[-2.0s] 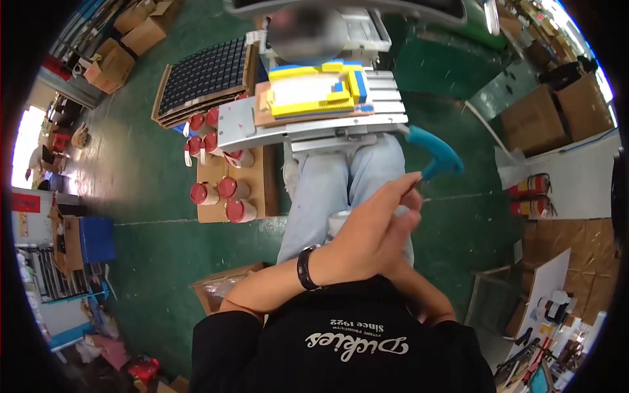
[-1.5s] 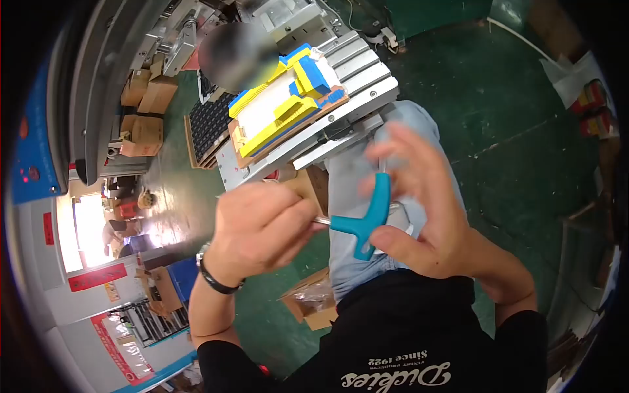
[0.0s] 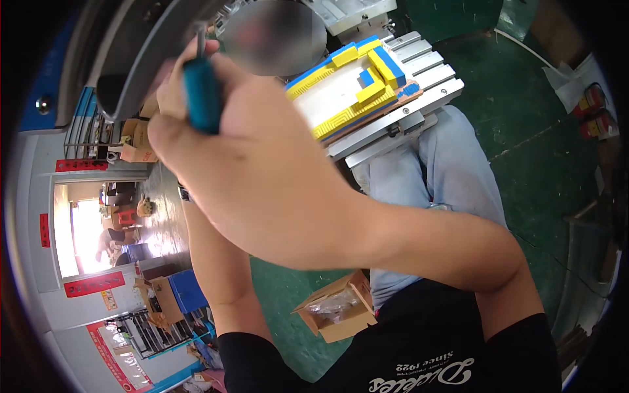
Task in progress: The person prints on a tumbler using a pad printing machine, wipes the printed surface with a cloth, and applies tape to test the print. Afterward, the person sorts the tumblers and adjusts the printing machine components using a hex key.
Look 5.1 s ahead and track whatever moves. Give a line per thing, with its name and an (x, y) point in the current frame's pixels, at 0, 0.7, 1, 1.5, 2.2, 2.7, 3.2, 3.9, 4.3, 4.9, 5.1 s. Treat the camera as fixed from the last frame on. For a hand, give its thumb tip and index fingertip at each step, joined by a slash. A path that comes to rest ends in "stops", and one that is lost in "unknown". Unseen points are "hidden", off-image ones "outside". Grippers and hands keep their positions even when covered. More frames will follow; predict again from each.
teal T-handle hex key: (201, 86) (376, 183) (484, 199) (553, 151) (554, 154) (555, 161) (546, 181) (511, 196) (515, 163) (484, 126) (472, 124)
left hand: (216, 40)/(211, 36) (188, 20)/(190, 5) (163, 78)/(165, 71) unknown
right hand: (167, 124)/(180, 62) (378, 209)/(368, 153) (475, 221)/(479, 189) (536, 168)/(535, 143) (547, 158)/(543, 144) (549, 169)/(545, 152) (540, 194)/(535, 171) (509, 221)/(499, 181) (512, 187)/(498, 153) (481, 148)/(471, 122) (472, 145)/(465, 120)

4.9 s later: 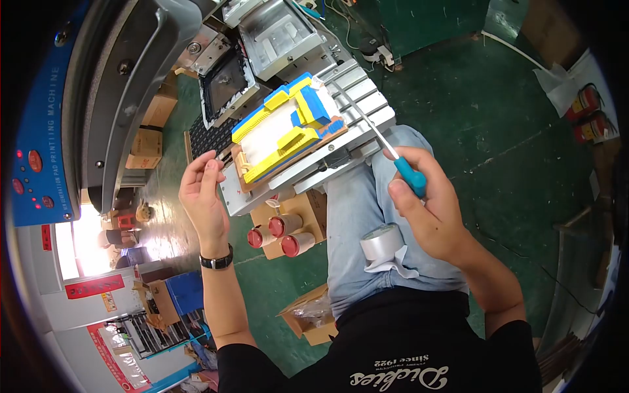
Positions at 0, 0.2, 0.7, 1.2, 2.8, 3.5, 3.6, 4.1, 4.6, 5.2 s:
teal T-handle hex key: (400, 162) (387, 160) (382, 149) (377, 155) (374, 153) (381, 170) (380, 169) (379, 165) (378, 165) (426, 176)
left hand: (211, 164)/(212, 152) (220, 164)/(222, 154) (227, 168)/(230, 158) (227, 168)/(230, 160) (227, 170)/(230, 161) (228, 172)/(229, 161) (228, 172)/(229, 161) (228, 173)/(229, 162) (228, 174)/(229, 162) (235, 191)/(230, 180)
right hand: (390, 187)/(388, 157) (382, 184)/(383, 155) (374, 174)/(378, 144) (366, 182)/(372, 149) (365, 182)/(370, 147) (364, 199)/(377, 162) (363, 199)/(377, 162) (364, 193)/(374, 158) (366, 192)/(373, 157) (429, 199)/(412, 160)

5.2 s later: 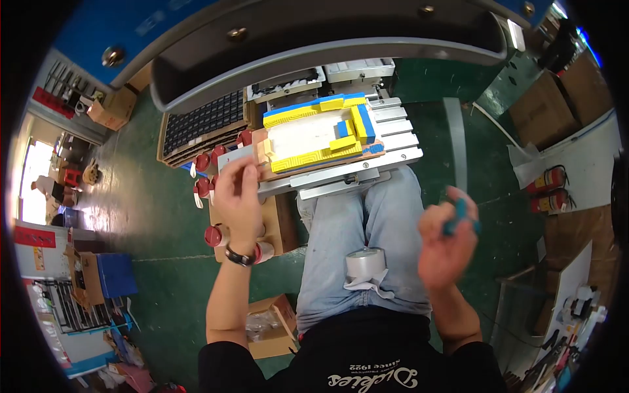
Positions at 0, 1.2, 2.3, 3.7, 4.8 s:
teal T-handle hex key: (460, 204) (513, 390) (538, 392) (442, 184) (389, 142)
right hand: (462, 220)/(449, 191) outside outside/(510, 392) (432, 190)/(436, 185) (387, 157)/(403, 138)

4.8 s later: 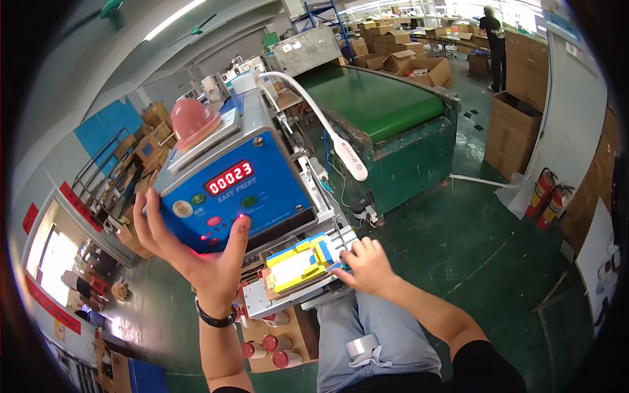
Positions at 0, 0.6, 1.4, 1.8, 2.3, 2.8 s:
left hand: (240, 217)/(157, 189) (235, 216)/(158, 192) (206, 226)/(155, 203) (204, 228)/(177, 214) (199, 230)/(156, 206) (175, 284)/(151, 265)
right hand: (340, 269)/(348, 253) (342, 269)/(346, 247) (348, 224)/(344, 221) (350, 220)/(347, 218) (343, 215)/(335, 209) (388, 193)/(386, 187)

